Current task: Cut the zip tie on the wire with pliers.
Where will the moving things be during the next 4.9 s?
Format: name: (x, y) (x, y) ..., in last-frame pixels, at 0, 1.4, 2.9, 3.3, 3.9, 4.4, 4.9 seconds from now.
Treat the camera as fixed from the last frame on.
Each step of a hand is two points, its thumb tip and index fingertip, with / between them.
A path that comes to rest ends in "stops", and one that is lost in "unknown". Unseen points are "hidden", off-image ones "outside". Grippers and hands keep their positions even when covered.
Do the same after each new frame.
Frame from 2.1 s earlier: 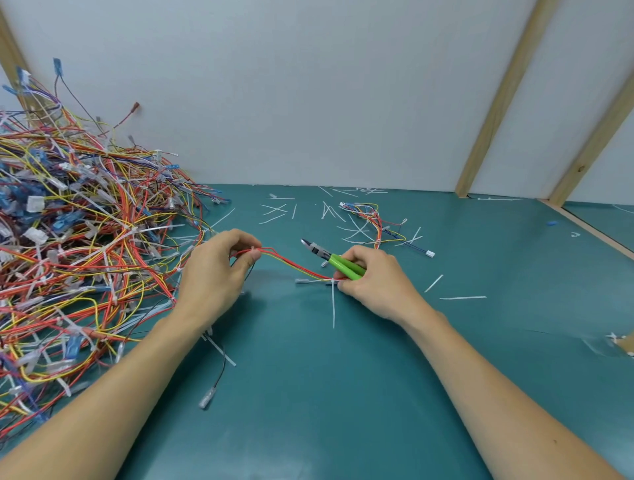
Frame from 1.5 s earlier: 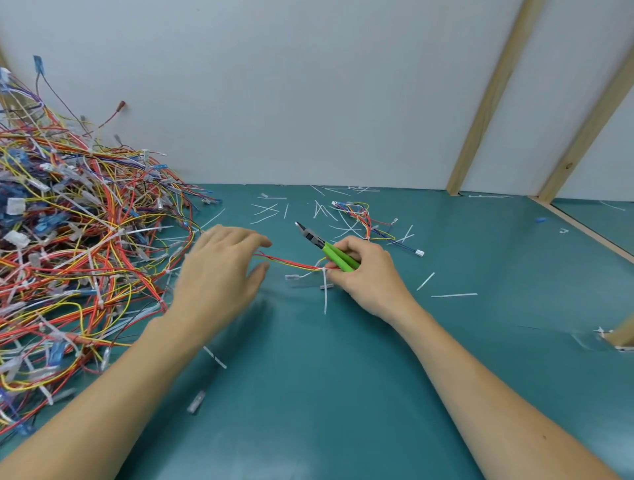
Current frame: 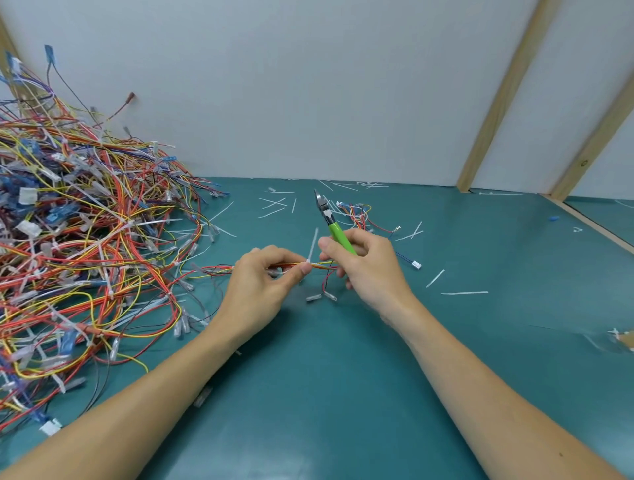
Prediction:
green-handled cutting pliers: (336, 230) (333, 257) (334, 265) (334, 265) (378, 235) (360, 233) (351, 252)
multicolored wire harness with zip ties: (311, 264) (296, 264) (298, 266) (299, 265) (302, 257) (319, 267) (312, 288)
left hand: (308, 265)/(308, 268) (297, 261)/(293, 268) (297, 265)/(295, 269) (297, 265)/(295, 269) (295, 258)/(297, 253) (309, 261)/(314, 263) (292, 283)/(303, 275)
right hand: (320, 240)/(325, 249) (324, 267)/(334, 257) (328, 275)/(341, 270) (326, 274)/(341, 271) (371, 211)/(365, 238) (362, 263)/(357, 245) (355, 272)/(359, 264)

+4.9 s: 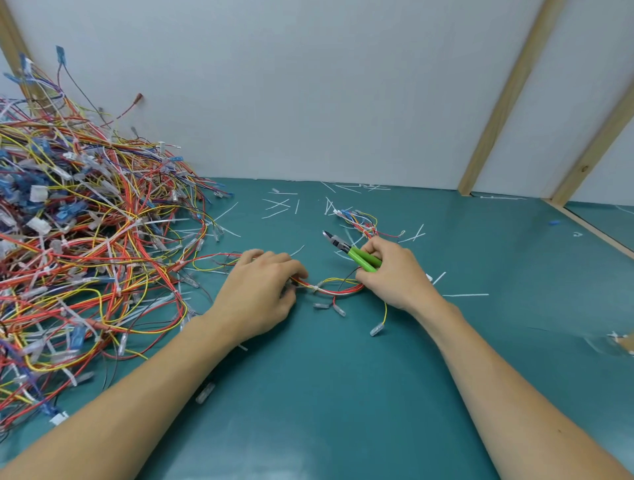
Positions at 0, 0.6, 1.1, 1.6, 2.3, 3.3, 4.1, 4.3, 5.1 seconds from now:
green-handled cutting pliers: (354, 253) (365, 244) (351, 242) (329, 245) (330, 238) (334, 246) (335, 242) (354, 239) (339, 261)
multicolored wire harness with zip ties: (315, 288) (320, 250) (316, 249) (307, 266) (312, 272) (307, 270) (307, 266) (302, 264) (300, 263)
left hand: (296, 282)/(307, 275) (287, 229)/(287, 219) (287, 249)/(301, 232) (313, 267)/(314, 260) (321, 275)/(320, 268) (302, 259)/(300, 278) (302, 262)/(305, 271) (297, 258)/(301, 270) (297, 259)/(296, 269)
right hand: (358, 273)/(362, 265) (364, 264)/(369, 254) (340, 269)/(351, 263) (314, 274)/(329, 268) (320, 261)/(326, 250) (332, 267)/(334, 261) (321, 258)/(333, 255) (339, 257)/(350, 244) (330, 273)/(340, 260)

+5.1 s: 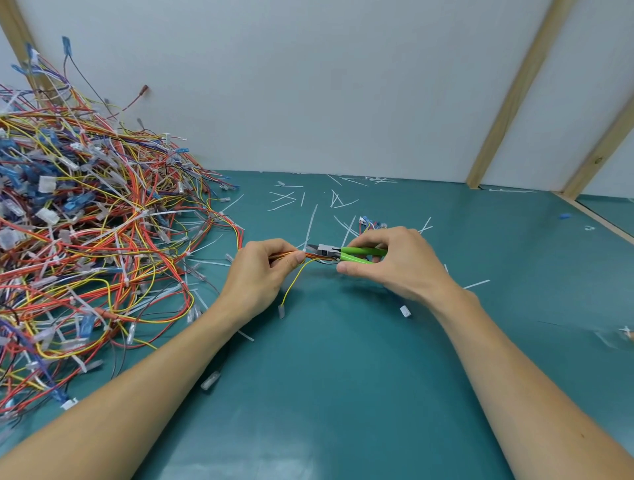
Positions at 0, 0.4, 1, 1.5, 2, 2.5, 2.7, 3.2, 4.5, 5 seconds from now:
green-handled cutting pliers: (346, 253) (346, 252) (346, 251) (346, 252) (344, 252) (342, 254) (341, 254) (342, 254) (372, 220) (359, 231)
multicolored wire harness with zip ties: (306, 255) (306, 254) (306, 253) (306, 254) (305, 254) (306, 255) (305, 254) (306, 254) (311, 242) (313, 251)
left hand: (303, 251)/(302, 261) (303, 251)/(302, 261) (302, 250)/(301, 260) (304, 251)/(302, 259) (302, 251)/(300, 260) (303, 252)/(300, 262) (304, 252)/(300, 262) (303, 252)/(300, 260) (302, 243)/(303, 243) (290, 251)/(300, 248)
right hand: (336, 264)/(347, 252) (338, 264)/(347, 252) (338, 263)/(348, 253) (337, 263)/(349, 253) (337, 263)/(345, 254) (334, 267)/(343, 256) (333, 266)/(341, 256) (334, 268)/(340, 258) (359, 250)/(367, 230) (348, 260)/(359, 243)

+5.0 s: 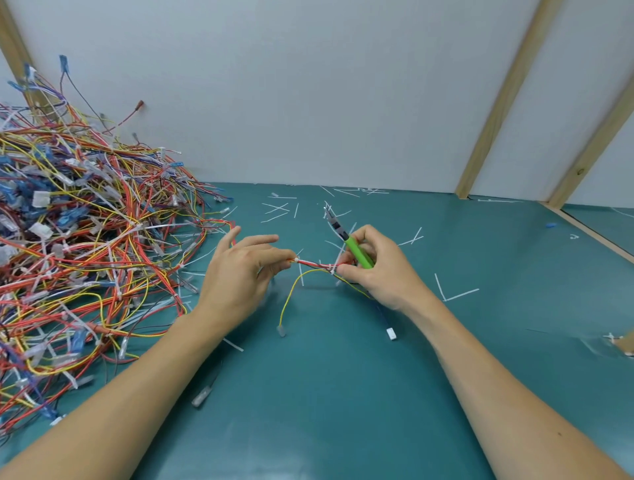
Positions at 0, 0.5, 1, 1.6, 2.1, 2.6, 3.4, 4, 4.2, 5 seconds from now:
green-handled cutting pliers: (351, 242) (330, 248) (332, 245) (348, 231) (342, 239) (348, 239) (338, 261) (336, 258) (334, 260) (332, 266)
multicolored wire harness with zip ties: (305, 262) (308, 271) (310, 272) (307, 271) (304, 282) stops
left hand: (283, 262)/(292, 259) (316, 270)/(306, 269) (312, 276)/(311, 275) (296, 258)/(297, 258) (292, 264)/(291, 268) (292, 258)/(289, 268) (289, 256)/(286, 265) stops
right hand: (340, 271)/(350, 254) (319, 269)/(334, 255) (322, 265)/(336, 255) (332, 245)/(348, 238) (332, 239)/(342, 248) (350, 234)/(352, 255) (336, 265)/(343, 263) (336, 262)/(342, 258) (333, 264)/(339, 259) (330, 266)/(340, 277)

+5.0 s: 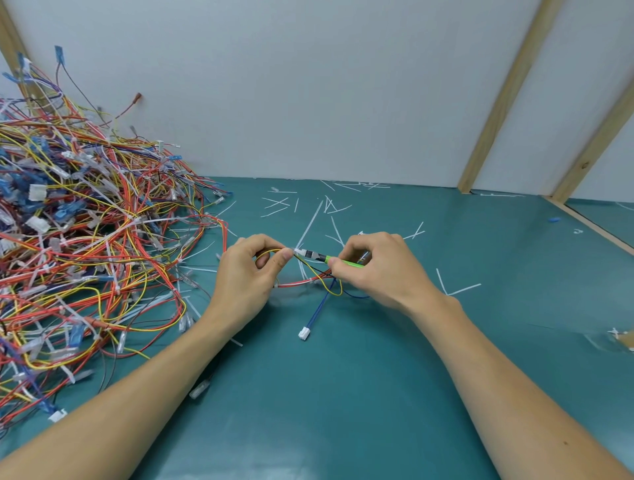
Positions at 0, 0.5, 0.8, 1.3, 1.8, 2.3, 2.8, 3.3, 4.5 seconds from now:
green-handled cutting pliers: (333, 260) (334, 243) (341, 235) (334, 254) (338, 245) (351, 230) (342, 233) (336, 235) (326, 246)
multicolored wire harness with zip ties: (301, 279) (301, 278) (305, 279) (319, 285) (314, 283) (311, 259) (309, 262) (314, 266) (308, 256)
left hand: (291, 248)/(289, 257) (289, 248)/(288, 256) (292, 257)/(295, 259) (318, 281)/(299, 298) (314, 288)/(311, 279) (304, 260)/(302, 260) (302, 258)/(300, 240) (313, 262)/(307, 259) (305, 256)/(304, 268)
right hand: (331, 260)/(341, 271) (334, 241)/(344, 258) (330, 251)/(348, 246) (332, 278)/(339, 263) (337, 270)/(340, 258) (343, 252)/(351, 241) (336, 254)/(340, 246) (325, 261)/(336, 248) (316, 257)/(331, 247)

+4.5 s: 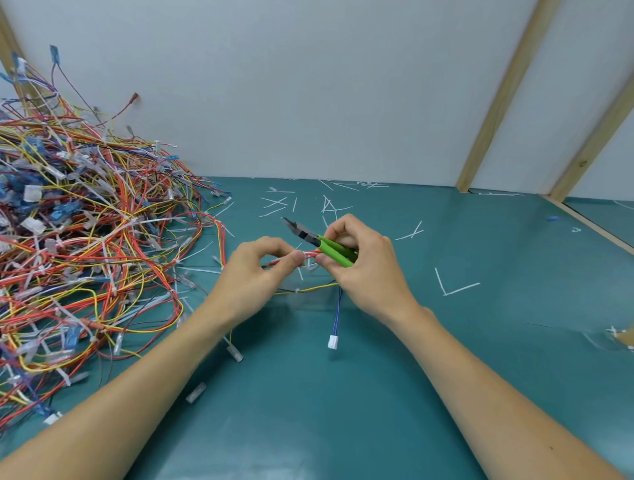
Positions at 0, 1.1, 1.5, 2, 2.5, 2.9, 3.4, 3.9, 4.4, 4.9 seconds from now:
green-handled cutting pliers: (324, 245) (329, 232) (321, 240) (330, 233) (358, 244) (341, 253) (336, 254) (336, 256) stops
multicolored wire harness with zip ties: (306, 255) (310, 266) (311, 271) (310, 266) (300, 256) (298, 260) stops
left hand: (302, 256)/(302, 268) (311, 258)/(302, 276) (322, 275)/(309, 275) (310, 265)/(309, 273) (295, 254)/(297, 263) (296, 257)/(298, 264) (300, 260)/(301, 264) stops
right hand: (314, 257)/(329, 247) (312, 254)/(327, 245) (311, 260)/(323, 250) (316, 253)/(329, 246) (339, 253)/(357, 249) (330, 265)/(347, 251) (323, 266)/(342, 252) (324, 268)/(341, 255) (324, 270)/(347, 263) (326, 269)/(348, 265)

